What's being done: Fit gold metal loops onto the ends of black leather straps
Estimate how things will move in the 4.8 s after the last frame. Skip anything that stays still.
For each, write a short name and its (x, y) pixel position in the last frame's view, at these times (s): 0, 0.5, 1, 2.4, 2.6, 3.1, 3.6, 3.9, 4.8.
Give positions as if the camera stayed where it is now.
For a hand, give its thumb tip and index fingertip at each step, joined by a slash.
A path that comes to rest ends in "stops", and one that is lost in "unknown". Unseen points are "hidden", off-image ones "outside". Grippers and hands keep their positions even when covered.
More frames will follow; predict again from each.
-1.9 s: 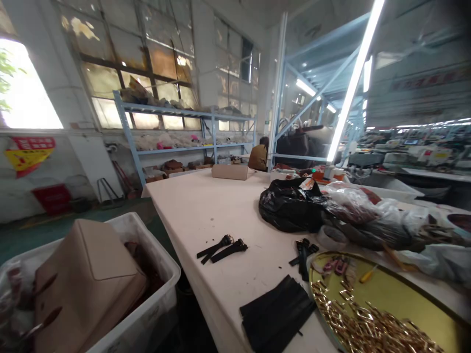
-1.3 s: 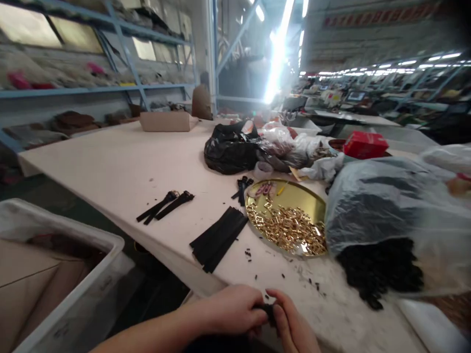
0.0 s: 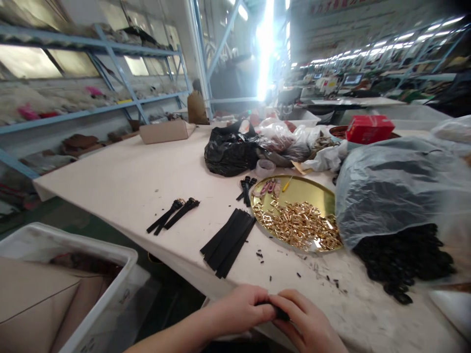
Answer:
black leather strap with gold buckle: (277, 311) (181, 216) stops
black leather strap: hidden hidden hidden (277, 297) (277, 300) (275, 301) (276, 302) (282, 308) (281, 310)
small black keeper loop: hidden hidden hidden (332, 282) (325, 290) (318, 293) (313, 295) (313, 291) (313, 288)
left hand: (272, 314)/(280, 323) (195, 217)/(197, 212) (229, 220)/(229, 222) (283, 294)/(289, 277) (283, 294)/(289, 277) (282, 286)/(289, 281) (281, 280)/(292, 286) (293, 307)/(298, 292) (290, 309)/(297, 295)

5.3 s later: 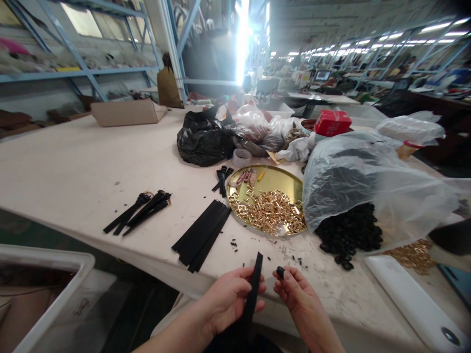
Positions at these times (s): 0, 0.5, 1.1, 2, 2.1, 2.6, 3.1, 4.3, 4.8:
black leather strap: (251, 296) (251, 296) (251, 296) (263, 280) (264, 281) (262, 288) (265, 280) (237, 262) (244, 262)
small black keeper loop: (280, 272) (280, 273) (280, 273) (281, 273) (280, 274) (270, 285) hidden hidden hidden
left hand: (257, 295)/(265, 274) (256, 294)/(265, 274) (255, 291)/(263, 274) (263, 284)/(265, 294) (262, 286)/(265, 296) (261, 296)/(267, 304) (263, 281)/(267, 277) (240, 249)/(244, 256) (260, 264)/(256, 266)
right hand: (284, 272)/(283, 271) (284, 273)/(284, 274) (284, 273)/(284, 275) (284, 275)/(281, 266) (284, 276)/(280, 266) (276, 285)/(276, 272) (262, 284)/(266, 264) (281, 224)/(279, 226) (260, 265)/(259, 261)

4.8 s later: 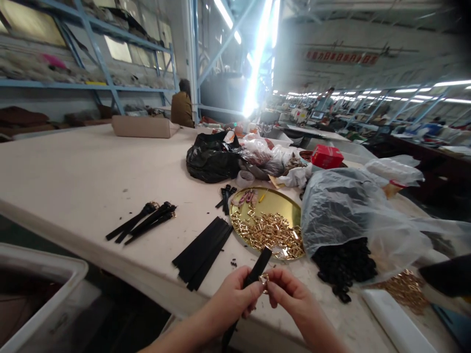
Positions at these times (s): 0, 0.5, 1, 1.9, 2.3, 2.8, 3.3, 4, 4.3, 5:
black leather strap: (249, 280) (250, 282) (247, 282) (246, 287) (251, 280) (251, 297) (251, 291) (250, 298) (250, 300) (256, 295)
gold metal buckle loop: (263, 281) (263, 283) (264, 286) (264, 294) (270, 286) (271, 287) (263, 289) (255, 297) (255, 300) (256, 295)
left hand: (265, 283)/(260, 285) (260, 286)/(257, 288) (261, 287)/(255, 290) (258, 293)/(257, 295) (253, 283)/(254, 295) (248, 300)/(252, 301) (247, 295)/(252, 295) (252, 303)/(255, 310) (254, 307)/(256, 312) (259, 295)/(256, 311)
right hand: (266, 283)/(263, 281) (266, 286)/(263, 285) (265, 289)/(264, 283) (260, 301)/(257, 286) (271, 292)/(267, 279) (274, 288)/(267, 276) (267, 294)/(257, 285) (259, 301)/(256, 293) stops

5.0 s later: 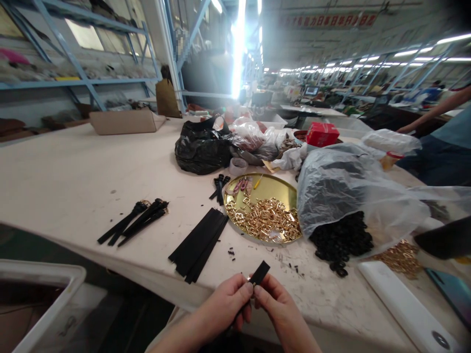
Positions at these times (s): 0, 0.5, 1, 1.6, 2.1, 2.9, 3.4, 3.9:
black leather strap: (251, 283) (253, 285) (253, 286) (246, 293) (246, 297) (246, 297) hidden hidden
gold metal buckle loop: (251, 283) (254, 288) (252, 288) (249, 290) (251, 295) (250, 294) hidden hidden
left hand: (253, 283)/(252, 298) (255, 286)/(253, 299) (257, 290)/(251, 300) (257, 296)/(248, 305) (254, 303)/(250, 312) (255, 307)/(248, 312) unknown

